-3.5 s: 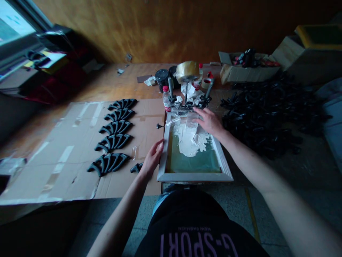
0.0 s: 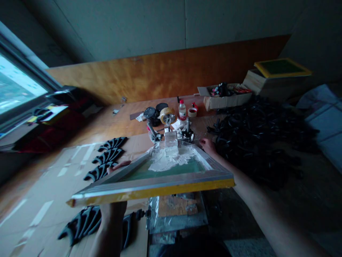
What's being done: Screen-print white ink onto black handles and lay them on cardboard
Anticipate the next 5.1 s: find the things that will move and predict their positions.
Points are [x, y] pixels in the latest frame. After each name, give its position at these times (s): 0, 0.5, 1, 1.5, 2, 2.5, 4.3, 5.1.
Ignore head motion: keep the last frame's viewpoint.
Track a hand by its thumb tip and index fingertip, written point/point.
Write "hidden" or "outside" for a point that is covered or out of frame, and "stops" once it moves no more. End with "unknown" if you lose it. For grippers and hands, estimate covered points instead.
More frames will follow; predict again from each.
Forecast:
white wiping cloth: hidden [185, 125] [201, 169] [172, 187] [174, 180] [168, 185] hidden hidden
right hand: [200, 142]/[198, 142] [191, 136]/[191, 136] [199, 156]/[199, 155] [170, 186]/[173, 186] [173, 173]/[177, 174] [170, 185]/[172, 185] [189, 182]/[186, 179] [206, 160]/[205, 154]

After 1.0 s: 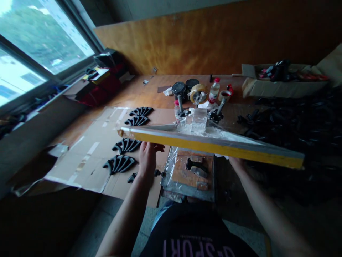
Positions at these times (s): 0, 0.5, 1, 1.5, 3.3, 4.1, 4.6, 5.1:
screen printing frame with yellow edge: [200, 137] [195, 135] [195, 135] [195, 135] [195, 135] [195, 135] [197, 137] [194, 167]
white wiping cloth: [221, 156] [188, 162] [191, 157] [185, 159] hidden hidden hidden hidden
left hand: [153, 137]/[158, 138] [154, 159]/[161, 157] [154, 158]/[161, 158] [159, 158]/[164, 159] [165, 155]/[165, 158] [163, 147]/[165, 145] [139, 125]/[149, 125] [156, 155]/[164, 156]
right hand: [223, 143]/[222, 142] [186, 160]/[189, 161] [192, 151]/[195, 153] [186, 160]/[188, 161] [205, 163]/[203, 160] [229, 150]/[229, 143] [204, 169]/[194, 163] [228, 154]/[223, 153]

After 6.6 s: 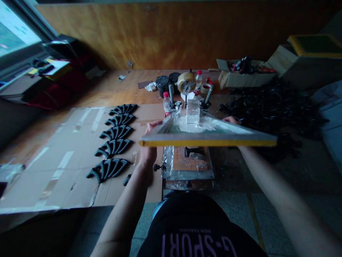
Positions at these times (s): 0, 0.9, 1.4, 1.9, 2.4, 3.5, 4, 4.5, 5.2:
screen printing frame with yellow edge: [199, 131] [200, 112] [200, 112] [195, 149] [190, 150] [195, 112] stops
small ink squeegee: [193, 112] [193, 112] [193, 112] [193, 112] [191, 154] [192, 103] stops
nested bunch of black handles: [128, 179] [128, 179] [128, 179] [128, 179] [128, 179] [128, 179] [128, 179] [132, 177] [135, 175]
curved black handle: [193, 152] [128, 186] hidden hidden hidden hidden hidden hidden hidden
curved black handle: hidden [254, 143] [199, 152] hidden hidden [192, 151] [129, 179] hidden hidden
curved black handle: hidden hidden hidden hidden hidden hidden hidden [248, 143] [188, 151]
left hand: [148, 124]/[160, 124] [131, 184]/[131, 192] [143, 149]/[144, 151] [157, 145]/[166, 146] [169, 158]/[165, 152] [156, 125]/[166, 125] [140, 175]/[142, 177] unknown
right hand: [220, 120]/[220, 121] [253, 144]/[249, 140] [205, 152]/[198, 149] [214, 139]/[211, 138] [197, 152]/[193, 155] [198, 150]/[200, 149] [222, 147]/[220, 146] [244, 142]/[245, 144] [191, 151]/[186, 153]

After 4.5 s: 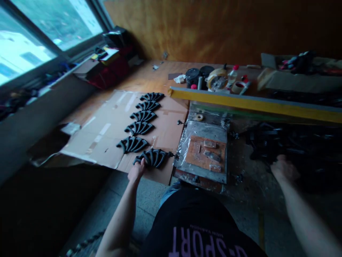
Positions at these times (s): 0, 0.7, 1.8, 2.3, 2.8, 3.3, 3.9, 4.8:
screen printing frame with yellow edge: [230, 106] [230, 106] [230, 106] [230, 106] [230, 106] [230, 106] [230, 112] [206, 148]
small ink squeegee: [220, 99] [220, 99] [220, 99] [220, 99] [220, 99] [220, 99] [220, 99] [210, 148]
nested bunch of black handles: [153, 157] [151, 156] [149, 126] [173, 103] [172, 100] stops
curved black handle: [278, 158] [203, 148] [201, 147] [201, 147] [201, 147] [201, 147] [209, 150] hidden
right hand: [272, 155]/[273, 158] [206, 149]/[201, 149] [161, 139]/[160, 135] [176, 108]/[178, 110] [173, 108]/[178, 107] [185, 131]/[183, 128] [219, 153]/[216, 151] [211, 154]/[208, 156]

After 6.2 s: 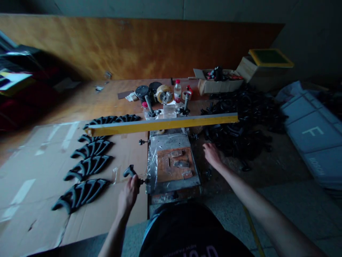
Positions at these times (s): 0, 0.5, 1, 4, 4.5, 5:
screen printing frame with yellow edge: [167, 125] [167, 125] [170, 161] [169, 123] stops
curved black handle: hidden [181, 156] hidden hidden hidden [97, 203]
curved black handle: hidden hidden hidden hidden [229, 148] [175, 160]
right hand: [204, 151]/[201, 150] [190, 155]/[183, 152] [197, 142]/[197, 139] [238, 145]/[240, 146] [229, 145]/[228, 143] [179, 159]/[174, 158]

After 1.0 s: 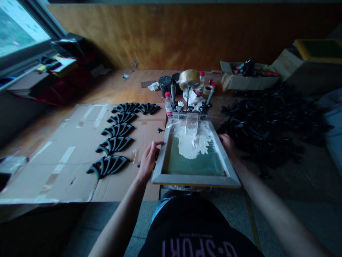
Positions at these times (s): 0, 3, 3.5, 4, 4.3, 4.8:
screen printing frame with yellow edge: [193, 150] [200, 113] [200, 113] [200, 113] [200, 113] [193, 152]
curved black handle: hidden hidden [249, 151] [190, 152] [187, 154] hidden
right hand: [217, 138]/[217, 135] [260, 149]/[262, 151] [251, 148]/[250, 145] [195, 152]/[190, 151] [186, 160]/[182, 151] [214, 132]/[213, 124]

